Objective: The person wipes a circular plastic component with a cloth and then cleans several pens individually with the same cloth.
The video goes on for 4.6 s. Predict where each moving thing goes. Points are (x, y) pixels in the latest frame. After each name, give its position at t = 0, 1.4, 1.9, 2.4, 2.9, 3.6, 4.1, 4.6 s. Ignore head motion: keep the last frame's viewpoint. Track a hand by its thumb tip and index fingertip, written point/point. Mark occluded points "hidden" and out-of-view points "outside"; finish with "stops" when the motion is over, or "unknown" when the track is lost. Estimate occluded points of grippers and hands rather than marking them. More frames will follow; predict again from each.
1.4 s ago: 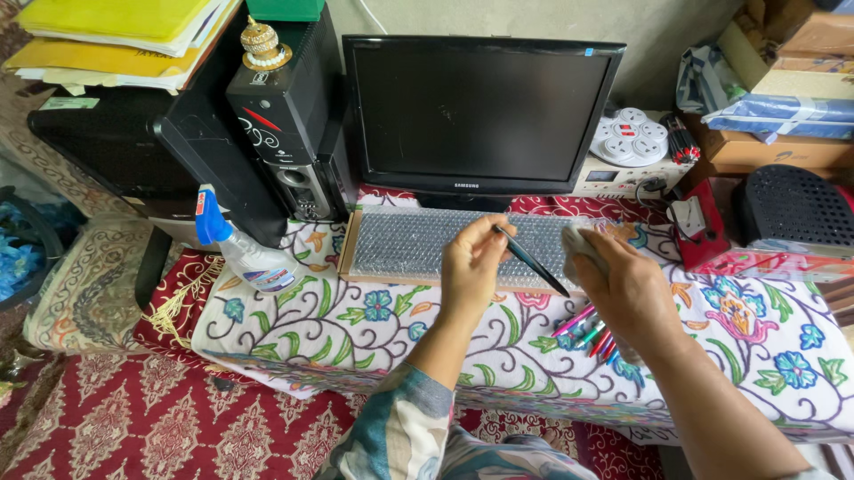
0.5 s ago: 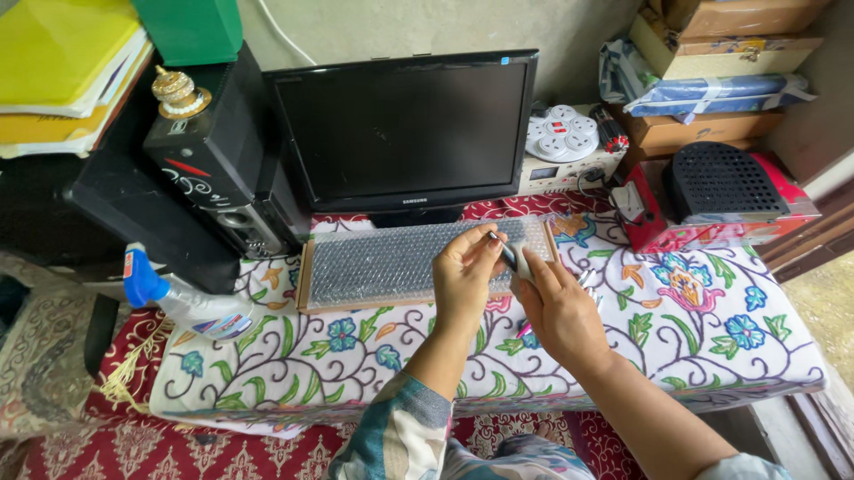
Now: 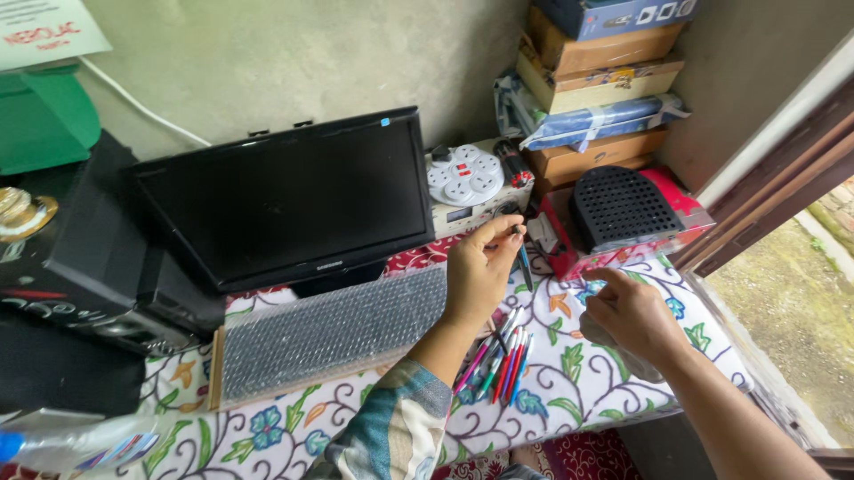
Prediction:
grey cloth: (617, 344) (622, 198) (619, 197) (606, 209) (525, 343) (564, 362) (549, 344) (388, 316)
teal and black pen: (523, 259) (598, 162) (596, 158) stops
black pen: (498, 335) hidden hidden hidden hidden (495, 338) (438, 325) (405, 336)
left hand: (518, 236)/(519, 218) (595, 227)/(572, 195) (596, 227)/(570, 196) (552, 250)/(532, 222) (490, 319)/(491, 318) (463, 344)/(460, 338) (429, 314)/(427, 308) (403, 339)/(410, 330)
right hand: (590, 297)/(593, 284) (597, 165)/(600, 163) (592, 163)/(595, 160) (597, 186)/(601, 186) (511, 323)/(515, 320) (495, 349)/(512, 349) (470, 347)/(481, 339) (379, 340)/(393, 297)

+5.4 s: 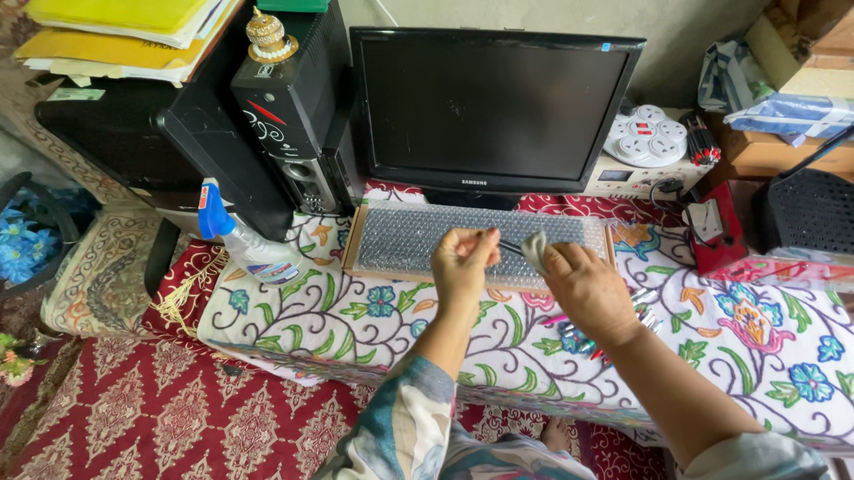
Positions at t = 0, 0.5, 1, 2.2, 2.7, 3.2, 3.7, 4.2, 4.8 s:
grey cloth: (536, 252) (542, 239) (561, 237) (601, 253) (564, 255) (565, 246) (563, 249) (573, 266) (595, 234)
black pen: (512, 248) (520, 232) (537, 224) (519, 233) (537, 232) (541, 225) (543, 223) (552, 221) (555, 246)
left hand: (495, 233)/(490, 235) (528, 234)/(531, 223) (542, 229)/(543, 215) (508, 219)/(510, 210) (537, 231)/(539, 224) (536, 224)/(539, 216) (545, 226)/(546, 223) (557, 230)/(563, 228) (537, 216)/(542, 207)
right hand: (549, 273)/(547, 249) (539, 267)/(543, 228) (550, 258)/(555, 243) (595, 263)/(603, 260) (567, 274)/(562, 248) (570, 268)/(567, 243) (567, 264)/(567, 237) (564, 253)/(568, 233) (591, 250)/(598, 233)

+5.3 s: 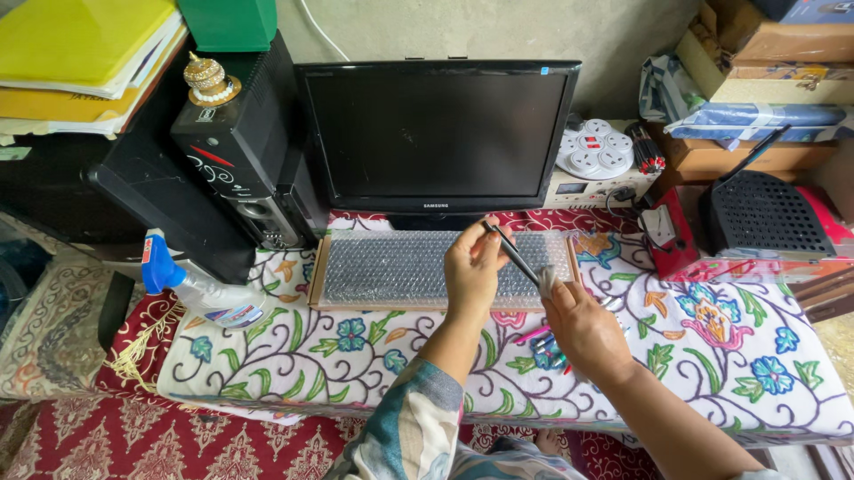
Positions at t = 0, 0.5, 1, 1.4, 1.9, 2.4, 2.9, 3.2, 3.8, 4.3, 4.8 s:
grey cloth: (548, 281) (688, 346) (811, 314) (837, 244) (819, 243) (811, 244) (808, 246) stops
black pen: (515, 255) (613, 238) (786, 237) (820, 168) (787, 169) (777, 171) (776, 174) (780, 176) (781, 170) stops
left hand: (497, 234)/(500, 221) (614, 217)/(621, 203) (791, 218)/(798, 206) (742, 216)/(739, 199) (738, 215)/(733, 199) (737, 216)/(727, 203) (736, 218)/(725, 204) (731, 220)/(721, 205) (717, 228)/(706, 212) (729, 216)/(718, 196) (753, 178)/(747, 175)
right hand: (544, 303)/(552, 285) (671, 291)/(677, 270) (777, 252)/(780, 248) (809, 177)/(810, 177) (781, 178)/(782, 176) (768, 180)/(772, 178) (768, 185)/(774, 183) (771, 186)/(782, 183) (772, 169)/(788, 173) (770, 172)/(785, 173) (774, 173)/(781, 177)

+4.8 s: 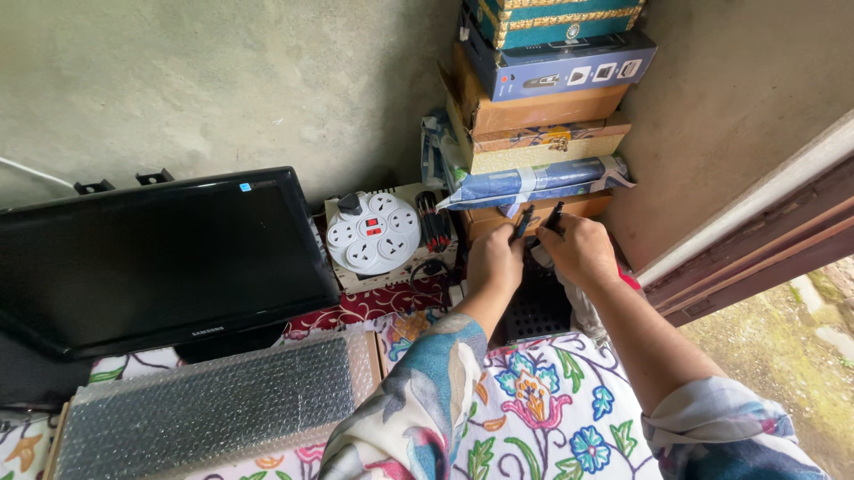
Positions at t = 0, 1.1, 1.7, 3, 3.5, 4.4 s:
grey cloth: (582, 305) (583, 307) (539, 386) outside outside outside
silver-white pen: hidden hidden hidden (447, 421) (365, 416) outside
left hand: (522, 240)/(518, 236) (524, 245)/(512, 238) (438, 341)/(430, 325) (396, 469)/(402, 465) outside outside
right hand: (541, 230)/(552, 229) (537, 239)/(555, 228) (498, 319)/(503, 311) (423, 453)/(427, 436) (352, 461)/(364, 437) outside

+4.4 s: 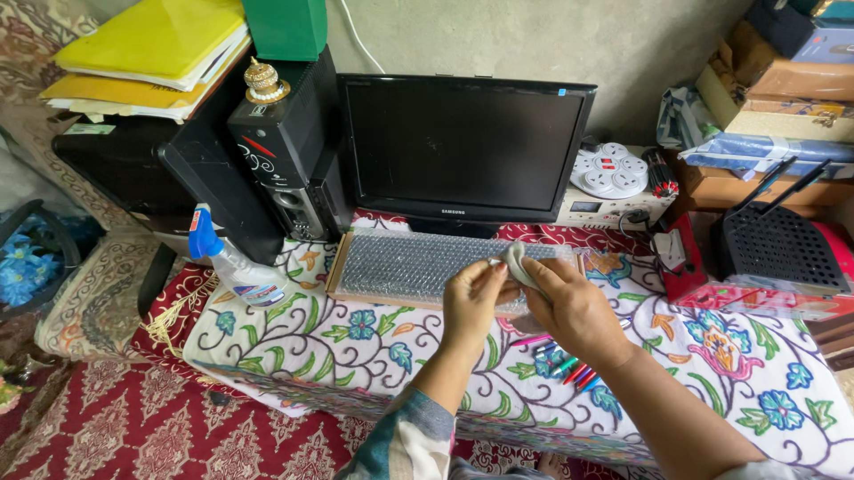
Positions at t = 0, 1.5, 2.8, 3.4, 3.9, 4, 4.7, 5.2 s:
grey cloth: (520, 268) (533, 261) (559, 275) (769, 395) outside outside outside outside
silver-white pen: (498, 263) hidden (539, 252) (687, 259) outside outside (842, 192) (832, 196)
left hand: (502, 265)/(512, 264) (523, 250)/(516, 263) (536, 246)/(528, 258) (686, 245)/(667, 246) (846, 253)/(831, 241) (829, 250)/(819, 240) (801, 250)/(797, 244) (795, 251)/(790, 246)
right hand: (527, 291)/(524, 257) (529, 287)/(534, 260) (554, 287)/(566, 278) (738, 326)/(740, 305) outside outside (830, 201)/(834, 201) (824, 208)/(825, 206)

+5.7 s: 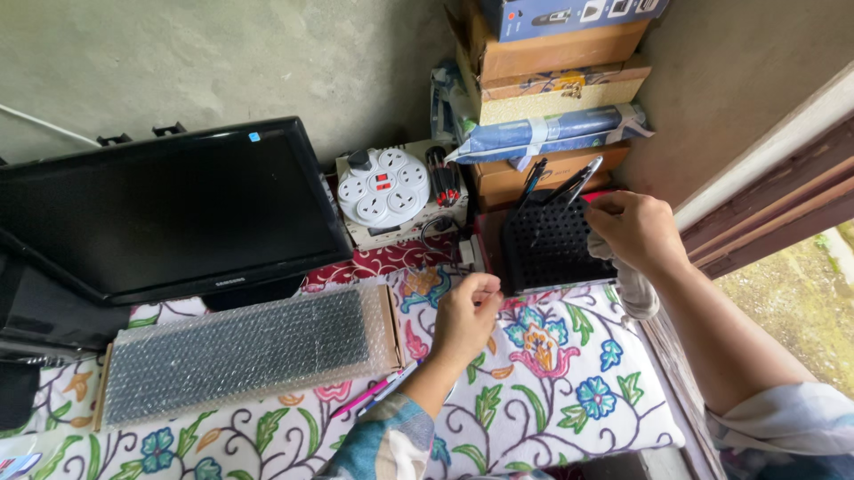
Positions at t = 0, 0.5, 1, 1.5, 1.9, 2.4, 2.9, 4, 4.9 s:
grey cloth: (630, 280) (495, 405) (461, 451) (443, 434) (393, 421) (381, 423) (293, 426) outside (264, 456)
white pen with purple tip: hidden (422, 368) (422, 368) (399, 390) (397, 366) (383, 350) (290, 399) (234, 408) (259, 398)
left hand: (499, 293)/(496, 282) (387, 392)/(388, 391) (379, 415)/(378, 404) (388, 418)/(385, 416) (381, 406)/(387, 400) (362, 403)/(367, 394) (281, 394)/(288, 378) (232, 415)/(238, 398) (258, 400)/(266, 379)
right hand: (590, 212)/(595, 205) (469, 340)/(474, 336) (455, 376)/(455, 376) (469, 365)/(459, 370) (396, 389)/(398, 375) (374, 393)/(384, 374) (294, 441)/(293, 413) (257, 459)/(223, 418) (268, 458)/(242, 415)

